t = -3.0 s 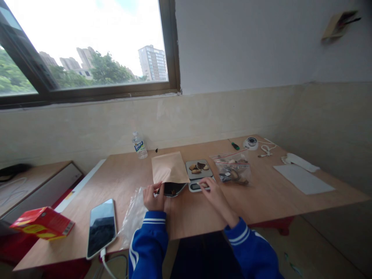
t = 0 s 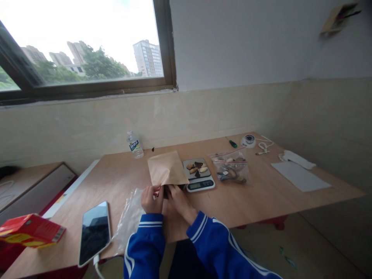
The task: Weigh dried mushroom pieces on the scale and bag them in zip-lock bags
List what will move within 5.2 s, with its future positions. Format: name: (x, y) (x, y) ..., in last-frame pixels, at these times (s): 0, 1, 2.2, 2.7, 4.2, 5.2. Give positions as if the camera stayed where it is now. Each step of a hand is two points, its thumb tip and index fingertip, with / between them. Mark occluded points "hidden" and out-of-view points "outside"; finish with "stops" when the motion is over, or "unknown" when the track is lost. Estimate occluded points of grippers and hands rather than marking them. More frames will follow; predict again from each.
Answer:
dried mushroom piece: hidden hidden hidden (183, 182) (190, 167) hidden

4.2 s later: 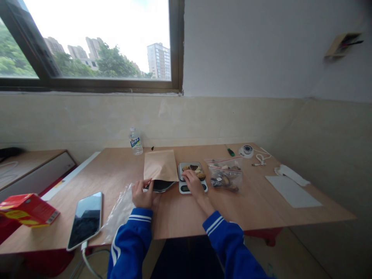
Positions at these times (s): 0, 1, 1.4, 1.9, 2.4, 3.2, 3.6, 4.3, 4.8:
left hand: (152, 181)/(151, 181) (156, 182)/(155, 182) (157, 182)/(155, 183) (154, 181)/(153, 181) (154, 181)/(153, 181) (154, 181)/(152, 181) (154, 181)/(152, 181) (150, 180)/(148, 179) (140, 186)/(143, 182)

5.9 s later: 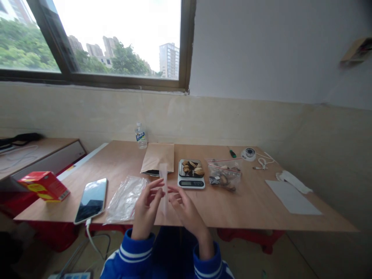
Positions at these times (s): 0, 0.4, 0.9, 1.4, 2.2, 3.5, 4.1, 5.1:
clear zip-lock bag: (163, 188) (165, 187) (180, 189) (178, 182) (163, 191) (163, 201) (165, 202) (168, 196)
bunch of dried mushroom pieces: hidden hidden hidden hidden hidden (186, 170) (172, 183) hidden
left hand: (162, 190)/(162, 181) (176, 196)/(179, 186) (168, 191)/(168, 184) (166, 191)/(167, 185) (156, 191)/(155, 185) (155, 191)/(157, 186) (159, 192)/(160, 186) unknown
right hand: (173, 195)/(169, 186) (179, 191)/(176, 189) (190, 187)/(191, 193) (215, 186)/(207, 185) (198, 169)/(200, 166) (188, 172)/(183, 170) (173, 185)/(170, 179) (175, 178)/(169, 175)

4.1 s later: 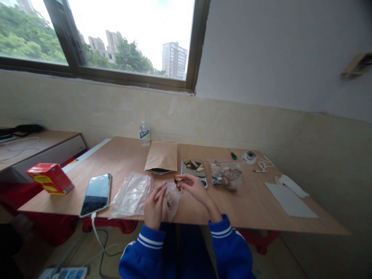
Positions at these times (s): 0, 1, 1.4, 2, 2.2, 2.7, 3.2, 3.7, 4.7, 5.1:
clear zip-lock bag: (171, 199) (173, 193) (175, 196) (177, 194) (176, 192) (178, 184) (169, 180) stops
bunch of dark dried mushroom pieces: hidden hidden hidden hidden hidden hidden (198, 165) (199, 165) (168, 173) (168, 187)
right hand: (180, 183)/(176, 177) (181, 177)/(175, 173) (185, 180)/(180, 171) (186, 176)/(181, 167) (185, 172)/(179, 165) (184, 162)/(182, 162) (197, 169)/(197, 162) (202, 165)/(199, 161) (173, 171)/(167, 162) (169, 162)/(168, 162)

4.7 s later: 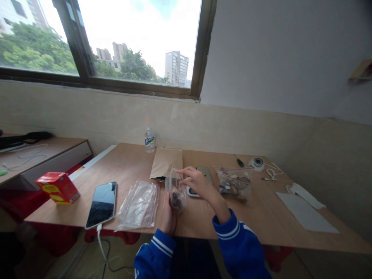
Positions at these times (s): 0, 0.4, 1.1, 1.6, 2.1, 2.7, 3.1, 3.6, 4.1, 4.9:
clear zip-lock bag: (176, 191) (176, 192) (174, 189) (174, 190) (175, 191) (175, 190) (174, 189) (175, 191) (174, 191) (193, 197)
bunch of dark dried mushroom pieces: (176, 183) (176, 196) hidden hidden hidden hidden hidden hidden hidden hidden
bunch of dried mushroom pieces: hidden (199, 174) (197, 173) (199, 171) (177, 180) hidden hidden hidden hidden hidden
brown dried mushroom piece: hidden hidden hidden (192, 171) (191, 171) (190, 171) (206, 162) (177, 172) (172, 187) hidden
left hand: (171, 191)/(177, 185) (171, 190)/(176, 185) (170, 191)/(175, 185) (170, 190)/(175, 185) (172, 191)/(176, 184) (170, 191)/(175, 186) (170, 191)/(175, 187) (172, 190)/(176, 184) (170, 191)/(173, 184) (188, 201)/(187, 192)
right hand: (181, 180)/(175, 171) (177, 171)/(176, 170) (201, 175)/(197, 167) (198, 171)/(198, 164) (179, 175)/(176, 173) (191, 173)/(188, 169) (202, 163)/(206, 159) (183, 176)/(179, 171) (189, 184)/(187, 177) (209, 202)/(204, 198)

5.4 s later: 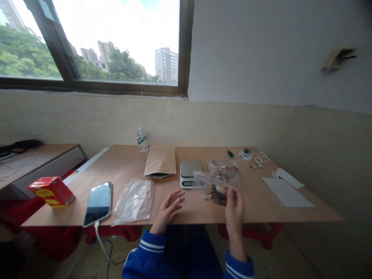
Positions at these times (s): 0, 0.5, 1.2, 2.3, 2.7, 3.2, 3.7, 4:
clear zip-lock bag: (213, 189) (196, 198) (198, 203) (191, 201) stops
left hand: (179, 198)/(181, 190) (179, 192)/(181, 185) (182, 188)/(183, 189) (174, 193)/(174, 192) stops
right hand: (230, 188)/(225, 187) (211, 192)/(205, 190) (220, 194)/(213, 194) (211, 194)/(209, 191) (213, 194)/(211, 194) (211, 194)/(208, 192) (207, 195)/(206, 193) (206, 195)/(205, 193)

